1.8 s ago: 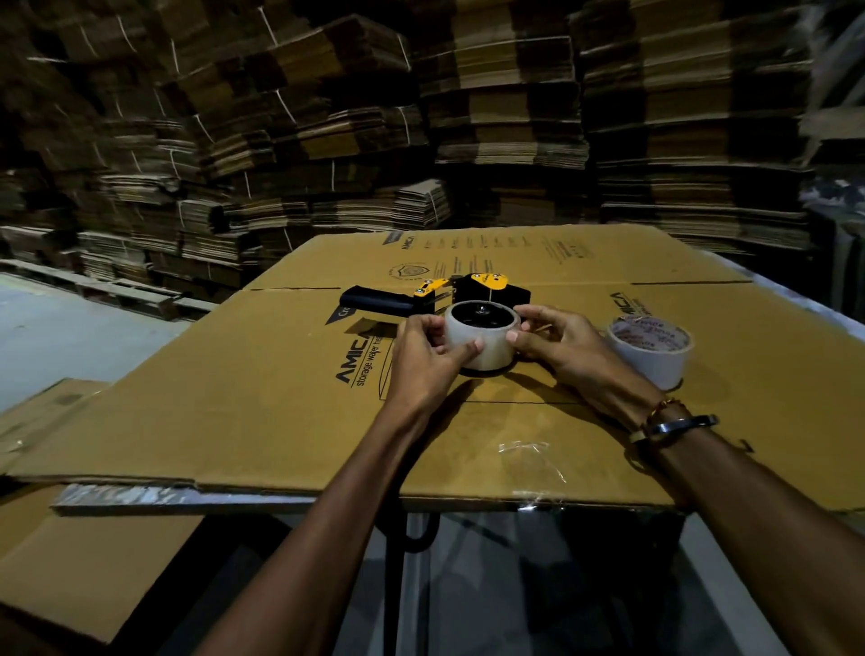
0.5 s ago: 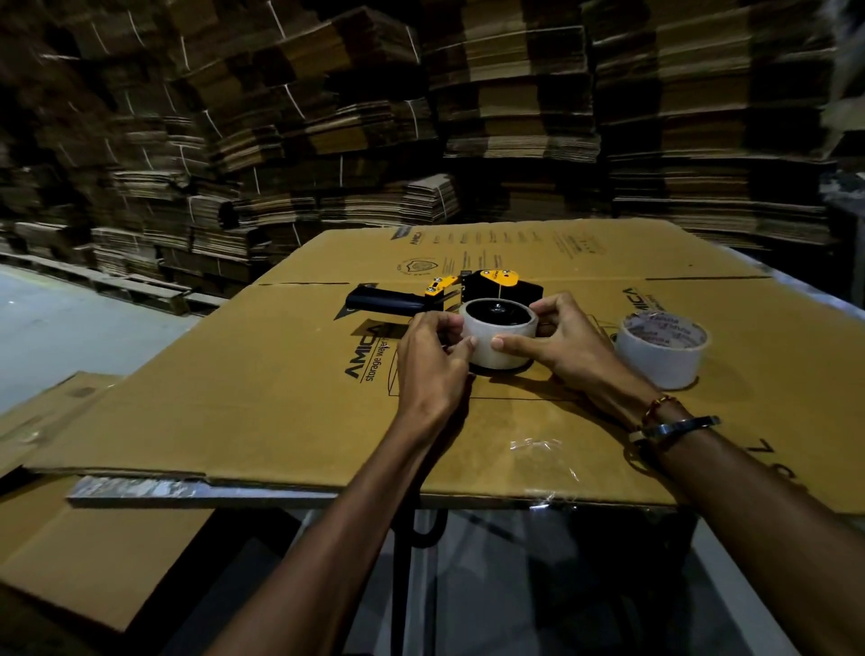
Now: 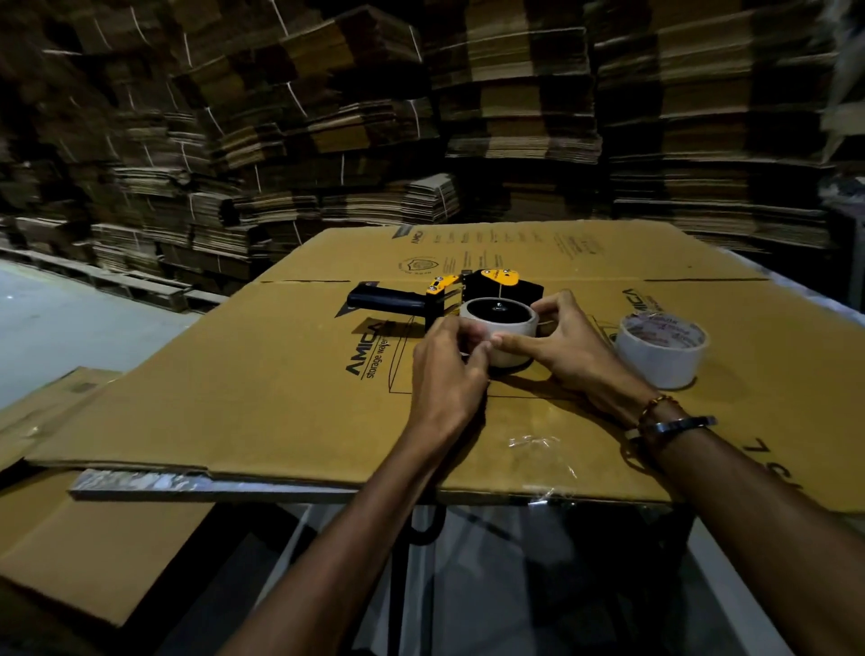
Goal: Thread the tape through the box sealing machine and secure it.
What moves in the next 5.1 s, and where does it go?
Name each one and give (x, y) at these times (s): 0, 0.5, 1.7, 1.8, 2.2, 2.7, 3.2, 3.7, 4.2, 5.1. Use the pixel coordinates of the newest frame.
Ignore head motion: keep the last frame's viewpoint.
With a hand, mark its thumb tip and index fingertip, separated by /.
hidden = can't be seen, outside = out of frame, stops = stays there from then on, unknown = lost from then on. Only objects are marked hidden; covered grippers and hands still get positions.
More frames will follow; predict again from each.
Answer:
left hand: (483, 338)/(479, 326) (480, 338)/(468, 292) (471, 343)/(477, 309) (479, 348)/(480, 310) (524, 335)/(502, 310) (523, 336)/(502, 308) (520, 345)/(501, 312) (516, 346)/(499, 315) (476, 340)/(462, 331) (476, 334)/(474, 335)
right hand: (495, 336)/(529, 304) (504, 339)/(522, 303) (514, 339)/(520, 295) (520, 336)/(522, 293) (532, 326)/(530, 316) (530, 333)/(529, 322) (543, 323)/(530, 327) (550, 323)/(534, 309) (509, 334)/(499, 320) (504, 332)/(493, 316)

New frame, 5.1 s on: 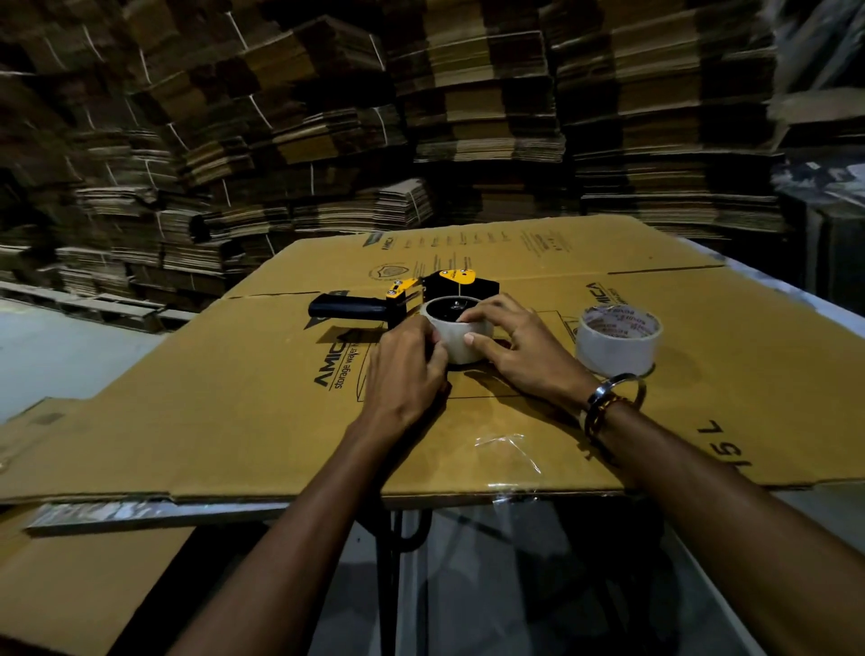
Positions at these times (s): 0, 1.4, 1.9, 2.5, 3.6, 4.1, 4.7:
yellow and black tape dispenser gun: (412, 295) (411, 302) (415, 319) (472, 332) (496, 348) (469, 361) (480, 363)
full roll of clear packing tape: (456, 329) (453, 330) (472, 321) (462, 310) (471, 312) (467, 308) (456, 316)
left hand: (439, 338)/(438, 339) (383, 311)/(373, 273) (401, 341)/(383, 333) (522, 372)/(500, 378) (445, 311)/(462, 310) (446, 311)/(462, 315) (444, 319)/(450, 315)
right hand: (467, 334)/(455, 318) (469, 325)/(469, 326) (477, 317)/(481, 314) (475, 322)/(473, 317) (487, 313)/(472, 305) (459, 322)/(465, 356) (485, 353)/(477, 322)

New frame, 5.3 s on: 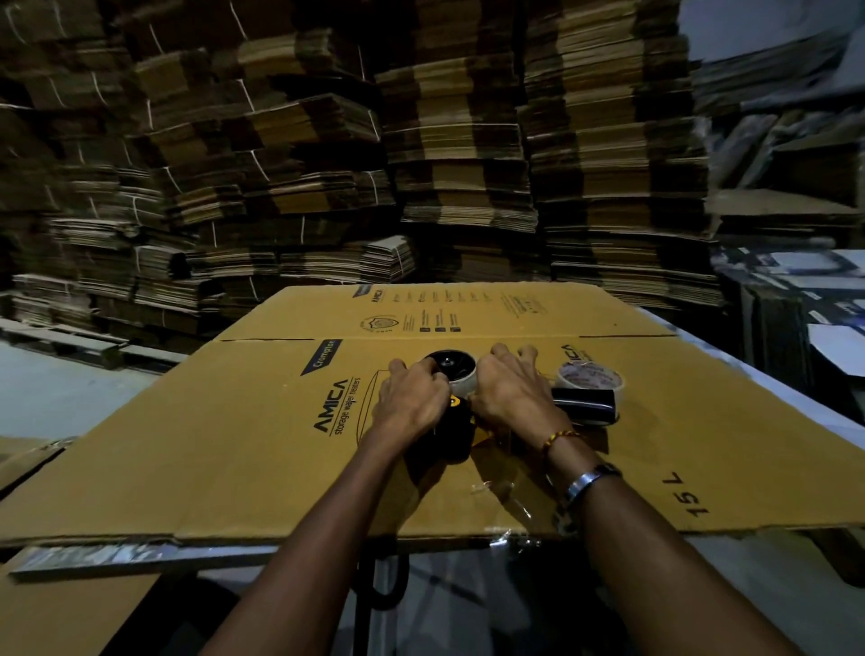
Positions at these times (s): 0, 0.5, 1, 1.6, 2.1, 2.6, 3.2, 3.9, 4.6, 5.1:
yellow and black tape dispenser gun: (468, 413) (469, 415) (466, 416) (473, 420) (479, 418) (490, 415) (493, 416) (493, 417) (491, 420) (484, 418)
left hand: (439, 374)/(437, 365) (443, 365)/(444, 358) (441, 370)/(452, 357) (441, 370)/(451, 361) (440, 371)/(452, 364) (437, 370)/(449, 366) (445, 377)/(433, 368) (465, 426)/(449, 377) (483, 520)/(475, 486) (463, 527)/(463, 491)
right hand: (465, 397)/(480, 385) (479, 392)/(483, 385) (477, 413)/(480, 387) (484, 431)/(488, 436) (480, 436)/(486, 440) (486, 447)/(501, 463) (485, 459)/(502, 478) (491, 458)/(501, 461) (479, 460)/(493, 480) (464, 459)/(477, 477)

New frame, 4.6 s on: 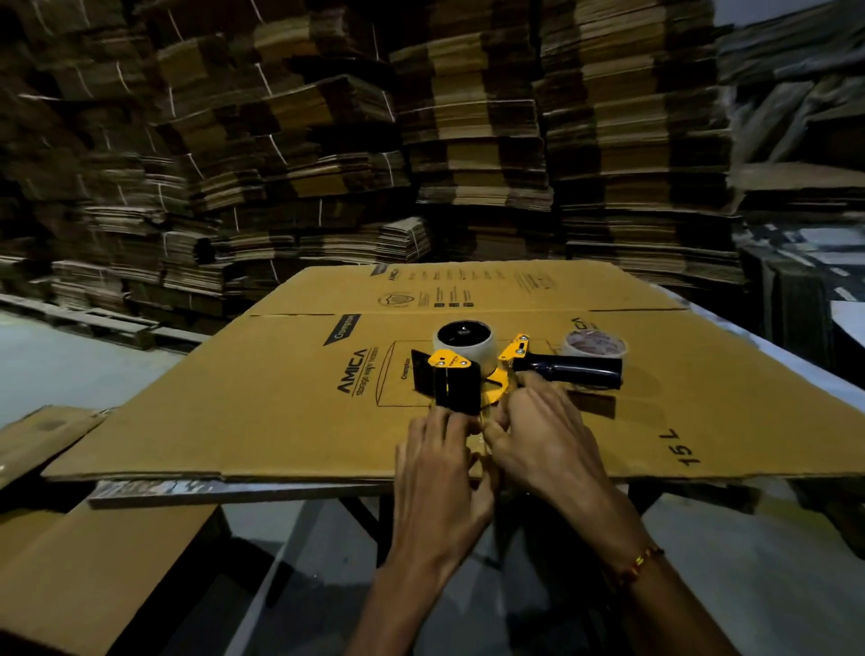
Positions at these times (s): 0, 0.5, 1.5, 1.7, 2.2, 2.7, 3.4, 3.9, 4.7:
left hand: (489, 465)/(482, 435) (472, 472)/(471, 440) (469, 451)/(470, 435) (470, 445)/(473, 435) (440, 429)/(441, 434) (433, 428)/(433, 434) (422, 421)/(423, 428) (445, 437)/(447, 445) (401, 409)/(403, 412)
right hand: (486, 412)/(498, 429) (472, 410)/(484, 427) (478, 416)/(479, 433) (477, 413)/(483, 424) (514, 414)/(503, 335) (522, 373)/(513, 337) stops

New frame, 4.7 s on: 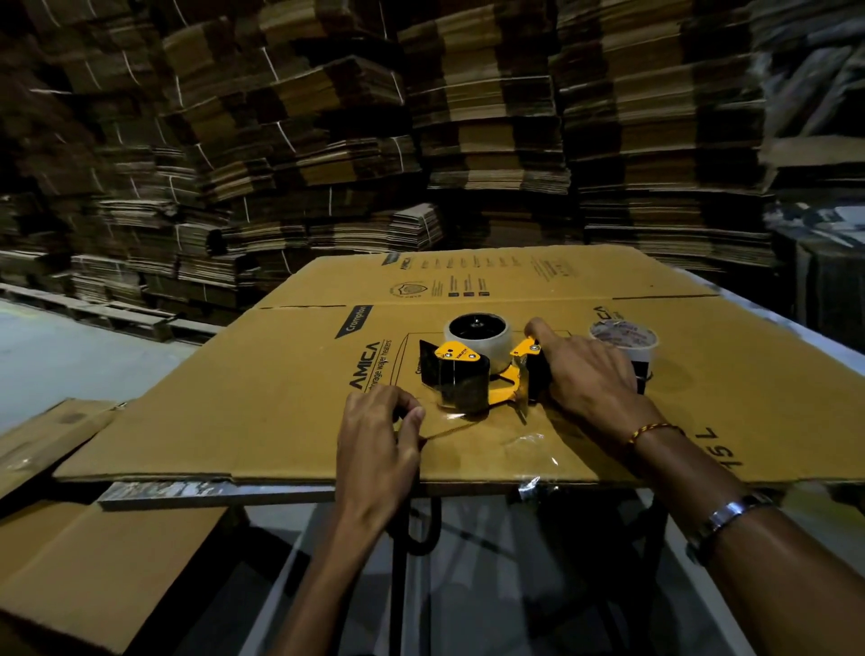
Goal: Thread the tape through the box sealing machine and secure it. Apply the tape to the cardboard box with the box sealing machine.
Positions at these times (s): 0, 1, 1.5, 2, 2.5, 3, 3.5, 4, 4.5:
yellow and black tape dispenser gun: (504, 373) (504, 373) (501, 373) (504, 369) (496, 319) (508, 257) (550, 243) (551, 283) (532, 303)
full roll of clear packing tape: (478, 337) (477, 337) (476, 338) (479, 334) hidden hidden hidden (552, 259) (548, 261)
left hand: (417, 408)/(419, 411) (424, 382)/(423, 386) (425, 380)/(424, 386) (421, 370)/(423, 375) (415, 279)/(423, 285) (467, 231)/(460, 227) (496, 198)/(485, 194) (478, 247)/(484, 263) (493, 232)/(478, 326)
right hand: (544, 364)/(532, 327) (543, 384)/(513, 327) (514, 380)/(508, 346) (523, 401)/(511, 336) (511, 335)/(504, 317) (499, 268)/(501, 283) (552, 257)/(548, 292) (551, 293)/(560, 296) (544, 321)/(565, 297)

